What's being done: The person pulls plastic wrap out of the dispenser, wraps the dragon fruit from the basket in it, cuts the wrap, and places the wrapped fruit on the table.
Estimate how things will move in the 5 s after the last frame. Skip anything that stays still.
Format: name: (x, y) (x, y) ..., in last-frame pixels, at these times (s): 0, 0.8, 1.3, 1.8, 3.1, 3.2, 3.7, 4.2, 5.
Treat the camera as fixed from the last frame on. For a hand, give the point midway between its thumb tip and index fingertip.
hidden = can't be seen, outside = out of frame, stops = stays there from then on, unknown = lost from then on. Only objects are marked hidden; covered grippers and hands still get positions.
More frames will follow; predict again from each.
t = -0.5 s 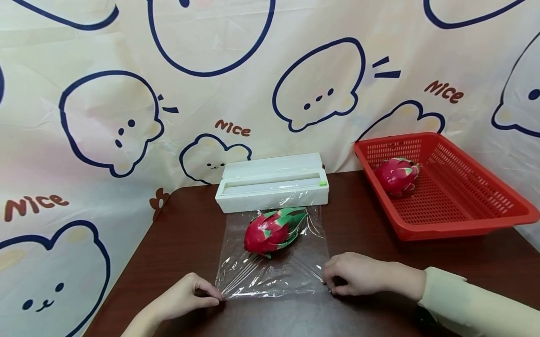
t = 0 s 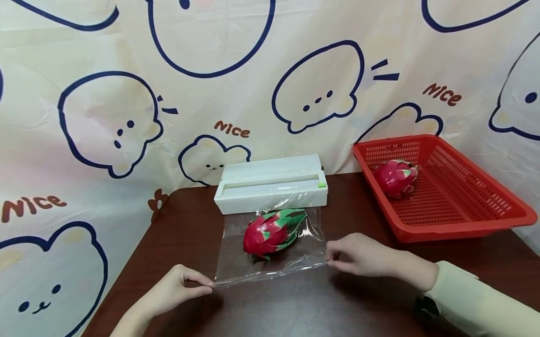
sheet of clear plastic wrap: (272, 247) (272, 230) stops
left hand: (207, 289) (219, 226) (242, 210) (251, 211) (242, 228) (244, 233) (253, 240) (253, 240) (249, 228)
right hand: (325, 265) (301, 214) (280, 202) (273, 207) (279, 215) (280, 219) (272, 231) (270, 227) (266, 229)

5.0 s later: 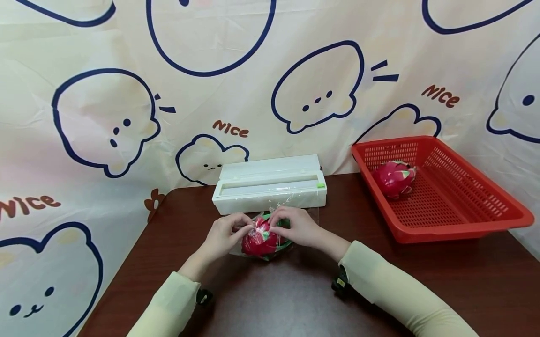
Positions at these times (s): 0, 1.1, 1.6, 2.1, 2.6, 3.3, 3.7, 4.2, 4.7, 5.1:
pink dragon fruit with long green leaves: (270, 235) (271, 235) (270, 234) (270, 230) (268, 225) (268, 222) stops
sheet of clear plastic wrap: (269, 231) (271, 233) (270, 231) (269, 228) (267, 226) (268, 222) (269, 219) stops
left hand: (248, 229) (255, 236) (255, 233) (251, 224) (249, 219) (251, 222) (255, 220) stops
right hand: (265, 230) (272, 228) (272, 229) (272, 226) (269, 222) (268, 217) (267, 213) (282, 206) (298, 218) (298, 206)

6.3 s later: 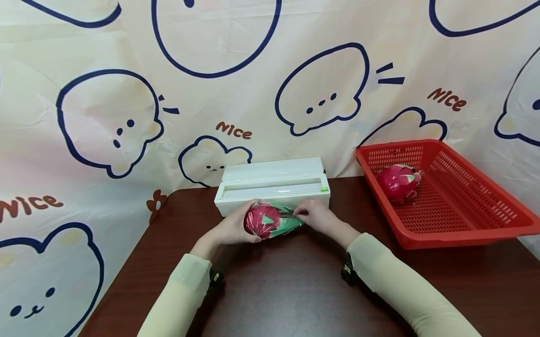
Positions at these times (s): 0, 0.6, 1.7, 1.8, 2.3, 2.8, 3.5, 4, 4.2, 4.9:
sheet of clear plastic wrap: (273, 220) (270, 219) (264, 220) (265, 220) (264, 220) (268, 220) (266, 218) (268, 219) (273, 217) (284, 216)
left hand: (256, 220) (257, 219) (226, 241) (225, 242) (225, 237) unknown
right hand: (289, 217) (278, 212) (262, 218) (262, 218) (262, 217) (262, 217) (259, 218) (266, 213) (286, 194) (312, 184)

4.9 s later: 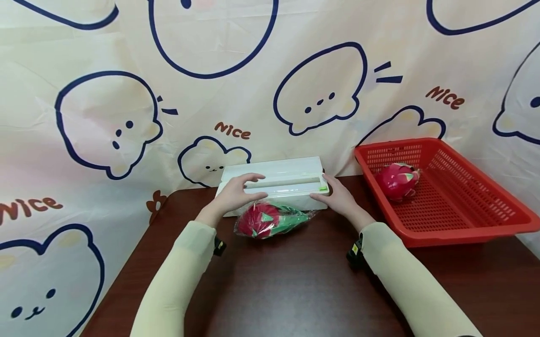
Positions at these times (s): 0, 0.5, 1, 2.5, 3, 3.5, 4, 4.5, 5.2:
small green slide cutter: (323, 188) (323, 188) (323, 188) (323, 188) (325, 188) (321, 189) (311, 191) (301, 192) (275, 192)
left hand: (260, 187) (282, 177) (290, 179) (317, 187) (317, 189) (315, 190) (305, 191) (296, 192) (271, 193)

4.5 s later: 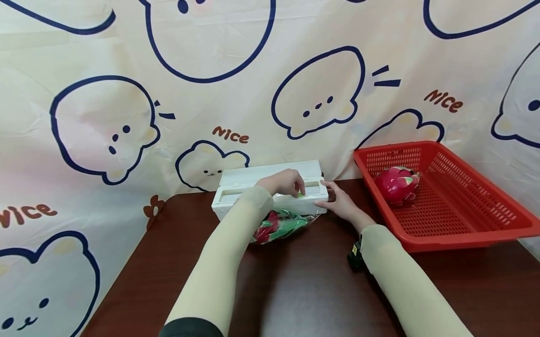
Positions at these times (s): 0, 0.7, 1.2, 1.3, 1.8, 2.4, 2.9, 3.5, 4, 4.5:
small green slide cutter: (300, 196) (274, 196) (271, 197) (270, 197) (248, 199) (240, 200) (227, 200) (216, 202) stops
left hand: (295, 196) (270, 197) (267, 198) (266, 198) (244, 201) (237, 202) (224, 202) (212, 202) (213, 197) (221, 204)

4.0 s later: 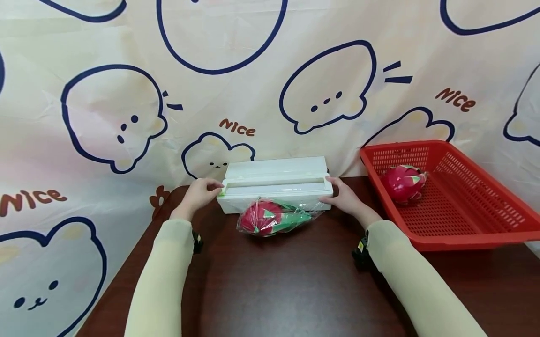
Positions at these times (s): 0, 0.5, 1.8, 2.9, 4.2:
left hand: (218, 190) (226, 197) (245, 208) (242, 218) (254, 225)
right hand: (318, 187) (316, 192) (294, 207) (305, 218) (290, 229)

